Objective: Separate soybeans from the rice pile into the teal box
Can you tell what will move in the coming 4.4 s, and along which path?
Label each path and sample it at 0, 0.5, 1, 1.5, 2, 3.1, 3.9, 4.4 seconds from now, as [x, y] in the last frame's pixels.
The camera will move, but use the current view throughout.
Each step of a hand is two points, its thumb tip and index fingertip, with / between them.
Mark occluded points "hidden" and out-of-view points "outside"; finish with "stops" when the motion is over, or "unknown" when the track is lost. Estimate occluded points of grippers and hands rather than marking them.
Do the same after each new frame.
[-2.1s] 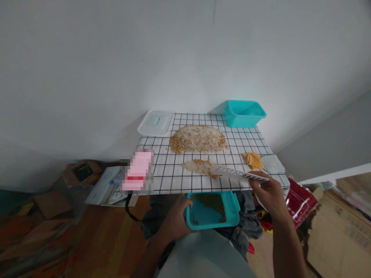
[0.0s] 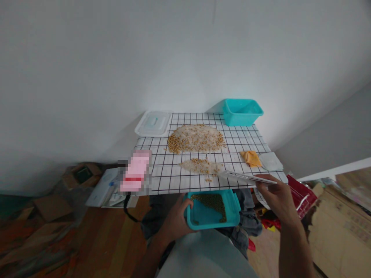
white slotted plastic scraper: [246, 179] [239, 181] [244, 185] [240, 185] [238, 179] [238, 185] [233, 170] [236, 175]
right hand: [257, 182]/[253, 178] [249, 183]/[245, 180] [253, 188]/[248, 186] [250, 187]/[245, 185] [248, 181]/[244, 179] [247, 187]/[242, 185] [244, 174]/[240, 171] [245, 177]/[241, 174]

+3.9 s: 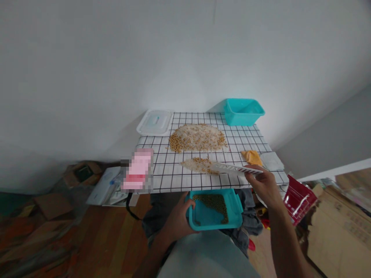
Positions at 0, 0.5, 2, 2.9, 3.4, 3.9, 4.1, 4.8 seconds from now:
white slotted plastic scraper: [235, 169] [238, 174] [236, 179] [236, 182] [238, 183] [240, 186] [239, 183] [235, 181]
right hand: [246, 173]/[242, 170] [247, 176]/[243, 174] [247, 180]/[242, 177] [247, 183]/[242, 181] [249, 186]/[245, 183] [250, 189]/[245, 187] [249, 186]/[245, 183] [246, 184]/[241, 181]

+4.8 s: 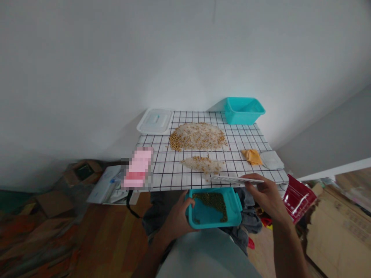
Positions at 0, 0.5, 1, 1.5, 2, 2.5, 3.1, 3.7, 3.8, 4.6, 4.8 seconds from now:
teal plastic box with soybeans: [215, 208] [216, 208] [215, 209] [217, 209] [212, 212] [210, 213] [213, 209] [213, 208] [213, 208] [211, 207] [207, 207]
white slotted plastic scraper: [235, 180] [238, 182] [231, 179] [237, 157] [208, 148] [215, 149] [225, 157] [219, 152] [215, 153] [228, 163] [227, 167]
left hand: [199, 228]/[194, 209] [199, 229]/[195, 209] [199, 229]/[195, 209] [201, 230]/[196, 210] [194, 232]/[189, 214] [193, 232]/[188, 216] [198, 228]/[193, 211] [197, 225]/[192, 209] [196, 225]/[191, 209] [195, 223]/[190, 207] [190, 223]/[185, 208]
right hand: [246, 182]/[241, 179] [248, 185]/[243, 182] [241, 181]/[237, 178] [246, 162]/[243, 157] [218, 147]/[215, 145] [223, 148]/[220, 145] [236, 157]/[231, 155] [229, 154]/[224, 150] [226, 154]/[221, 150] [237, 165]/[234, 162] [237, 170]/[234, 167]

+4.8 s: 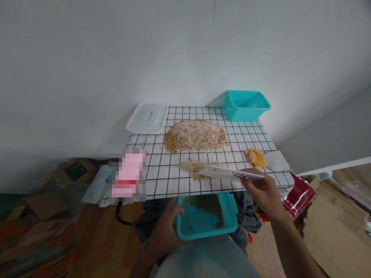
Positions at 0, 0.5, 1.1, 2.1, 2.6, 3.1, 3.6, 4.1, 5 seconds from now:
white slotted plastic scraper: [230, 174] [240, 185] [245, 188] [238, 185] [235, 186] [232, 185] [226, 184] [229, 187] [216, 180]
right hand: [242, 177]/[238, 174] [250, 191]/[246, 185] [257, 193]/[254, 188] [248, 191]/[246, 185] [246, 191]/[243, 187] [242, 189]/[239, 185] [238, 188]/[234, 184] [240, 192]/[236, 189] [227, 186]/[223, 181]

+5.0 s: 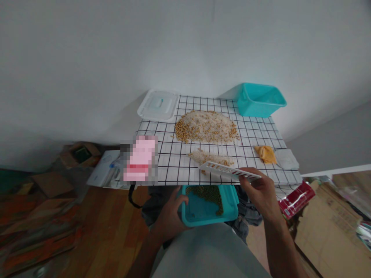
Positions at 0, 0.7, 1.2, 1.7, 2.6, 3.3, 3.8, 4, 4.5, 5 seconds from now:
teal plastic box with soybeans: [210, 204] [209, 204] [208, 204] [211, 204] [218, 206] [224, 206] stops
white slotted plastic scraper: [229, 171] [227, 173] [232, 186] [264, 165] [265, 173] [266, 177] [267, 180] [267, 182] [263, 180] [251, 182]
left hand: [191, 222]/[188, 206] [190, 221]/[187, 205] [191, 220]/[187, 205] [192, 221]/[189, 206] [201, 223]/[197, 207] [206, 224]/[203, 207] stops
right hand: [240, 177]/[236, 173] [237, 176]/[231, 173] [242, 188]/[235, 186] [274, 173]/[273, 167] [276, 180]/[273, 173] [278, 186]/[275, 179] [279, 188]/[275, 181] [279, 189]/[274, 182] [274, 187]/[270, 182] [264, 189]/[258, 185]

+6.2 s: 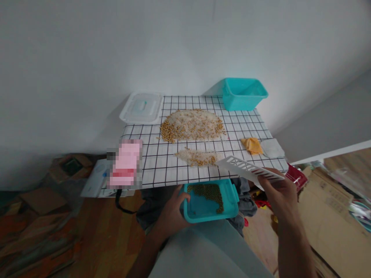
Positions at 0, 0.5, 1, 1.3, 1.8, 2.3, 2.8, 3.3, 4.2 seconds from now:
white slotted plastic scraper: [249, 170] [247, 172] [248, 174] [250, 176] [238, 174] [250, 167] [237, 163] [238, 166] [241, 175]
right hand: [259, 176]/[256, 170] [257, 178]/[255, 173] [259, 180]/[256, 175] [259, 183]/[256, 177] [249, 180]/[244, 176] [259, 174]/[256, 168] [248, 168]/[245, 164] [250, 172]/[246, 167] [252, 181]/[248, 175]

